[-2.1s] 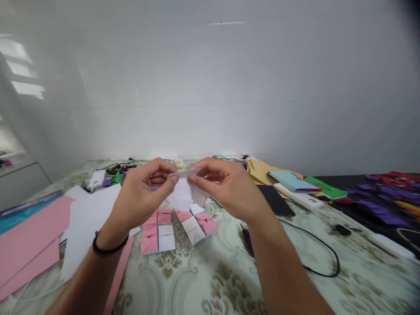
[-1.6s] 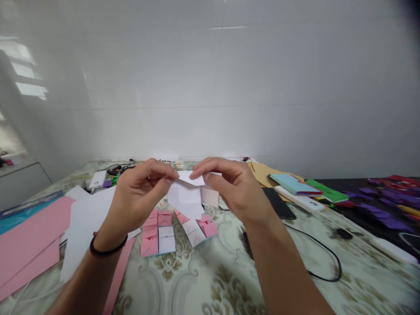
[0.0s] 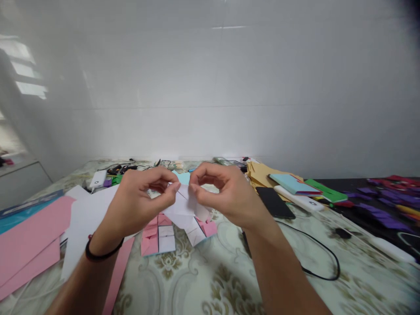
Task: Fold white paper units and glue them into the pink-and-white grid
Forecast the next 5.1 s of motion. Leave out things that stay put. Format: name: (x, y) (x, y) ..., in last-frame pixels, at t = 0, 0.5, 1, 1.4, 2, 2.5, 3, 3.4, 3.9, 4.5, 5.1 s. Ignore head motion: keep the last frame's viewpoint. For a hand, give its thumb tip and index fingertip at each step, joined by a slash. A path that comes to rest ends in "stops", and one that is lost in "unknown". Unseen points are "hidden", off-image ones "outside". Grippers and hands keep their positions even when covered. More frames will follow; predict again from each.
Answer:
folded white paper unit: (184, 203) (178, 172) (186, 178) (184, 182) (179, 187) (183, 189) (182, 188) (179, 198) (183, 199) (174, 189) (187, 204)
left hand: (177, 184)/(179, 191) (169, 166)/(169, 172) (188, 179)/(184, 181) (183, 176)/(184, 178) (173, 176)/(177, 175) (166, 182)/(184, 183) (179, 179)/(182, 185) (179, 186)/(182, 193) (182, 188)/(188, 194) (171, 186)/(176, 190) (172, 189)/(175, 190)
right hand: (191, 188)/(192, 192) (185, 180)/(186, 165) (185, 179)/(189, 180) (184, 177)/(191, 184) (191, 176)/(184, 172) (188, 177)/(190, 177) (187, 177)/(187, 179) (195, 188)/(194, 191) (193, 189)/(192, 193) (204, 183)/(203, 184) (199, 191)/(196, 195)

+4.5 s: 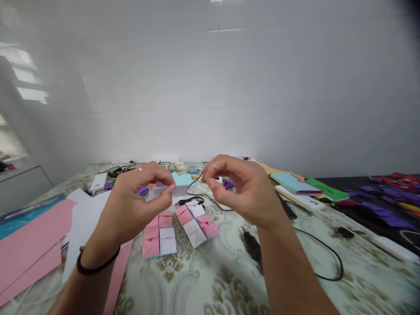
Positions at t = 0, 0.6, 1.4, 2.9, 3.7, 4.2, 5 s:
folded white paper unit: (173, 191) (186, 206) (184, 198) (179, 192) (186, 192) (184, 194) (183, 187)
left hand: (170, 188)/(175, 192) (171, 191)/(174, 192) (182, 190)/(179, 168) (182, 189)/(180, 163) (170, 183)/(180, 171) (173, 183)/(180, 178) (174, 176)/(171, 180)
right hand: (203, 185)/(202, 185) (198, 193)/(195, 197) (188, 186)/(188, 164) (187, 179)/(192, 170) (186, 205)/(184, 166) (190, 180)/(188, 173) (183, 177)/(193, 178)

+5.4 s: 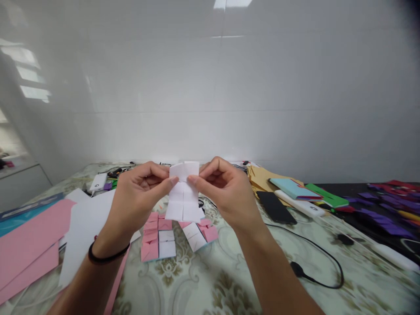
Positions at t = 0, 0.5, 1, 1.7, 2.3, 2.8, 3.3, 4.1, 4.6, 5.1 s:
folded white paper unit: (184, 192) (187, 190) (183, 197) (185, 198) (179, 195) (179, 240) (190, 288) outside (192, 313) (196, 299)
left hand: (177, 179)/(169, 186) (184, 184)/(175, 170) (183, 182)/(176, 184) (187, 186)/(182, 175) (180, 178)/(174, 197) (186, 225)/(181, 238) (188, 273)/(182, 296) (188, 286)/(187, 294) (188, 295)/(178, 308) (184, 288)/(184, 283)
right hand: (185, 180)/(204, 180) (193, 175)/(198, 160) (186, 183)/(188, 176) (184, 185)/(192, 195) (182, 183)/(192, 197) (183, 221)/(193, 237) (188, 264)/(191, 279) (191, 291)/(191, 308) (189, 284)/(194, 299) (196, 274)/(196, 271)

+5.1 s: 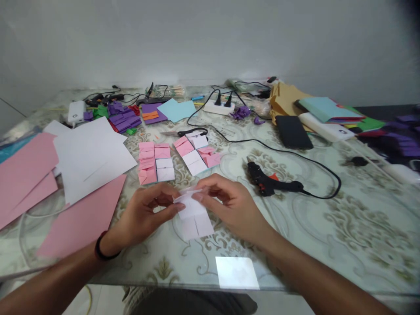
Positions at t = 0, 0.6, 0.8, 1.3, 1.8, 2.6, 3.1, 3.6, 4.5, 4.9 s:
folded white paper unit: (193, 214) (188, 216) (186, 218) (188, 213) (188, 213) (184, 216) (182, 214) (183, 212) (184, 215) (182, 217)
left hand: (180, 206)/(180, 202) (174, 208)/(173, 210) (175, 206)/(169, 212) (174, 202)/(173, 206) (174, 200)/(163, 201) (183, 202)/(182, 216) (177, 194)/(167, 200) (178, 193)/(169, 212) (177, 196)/(166, 215) (181, 204)/(177, 216)
right hand: (194, 195)/(193, 192) (192, 203)/(196, 205) (190, 203)/(200, 209) (192, 196)/(203, 201) (192, 197)/(203, 201) (188, 199)/(190, 190) (184, 198)/(193, 204) (186, 197)/(201, 209) (186, 197)/(200, 214) (180, 205)/(193, 214)

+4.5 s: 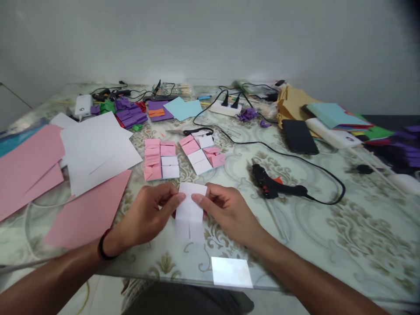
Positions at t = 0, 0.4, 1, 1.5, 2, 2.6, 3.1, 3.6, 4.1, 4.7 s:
folded white paper unit: (190, 212) (187, 214) (190, 210) (183, 199) (185, 193) (185, 199) (191, 204) (190, 201) (193, 204) (184, 197)
left hand: (183, 193)/(171, 211) (188, 200)/(183, 213) (187, 197)/(169, 217) (182, 186)/(175, 196) (179, 185)/(176, 175) (176, 188)/(179, 181) (183, 199)/(189, 194) (180, 197)/(186, 194) (187, 207)/(192, 195) (181, 193)/(182, 186)
right hand: (192, 194)/(206, 211) (187, 201)/(199, 211) (193, 193)/(205, 206) (190, 207)/(191, 183) (197, 203)/(185, 189) (191, 205)/(187, 192) (198, 201)/(192, 200) (202, 201)/(192, 197) (200, 202)/(191, 196) (195, 199)/(189, 194)

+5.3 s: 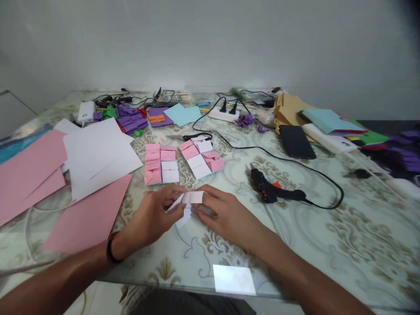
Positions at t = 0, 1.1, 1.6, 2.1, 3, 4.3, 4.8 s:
folded white paper unit: (186, 206) (202, 207) (203, 211) (204, 219) (194, 210) (185, 198) (182, 212)
left hand: (182, 204)/(187, 196) (183, 211)/(185, 205) (184, 219)/(189, 208) (199, 219)/(194, 210) (202, 234)/(195, 193) (179, 197)/(180, 191) (173, 201)/(174, 190)
right hand: (196, 207)/(192, 211) (192, 206)/(193, 201) (198, 207)/(189, 188) (193, 209)/(188, 198) (199, 207)/(195, 195) (192, 201)/(192, 188) (194, 215)/(193, 204)

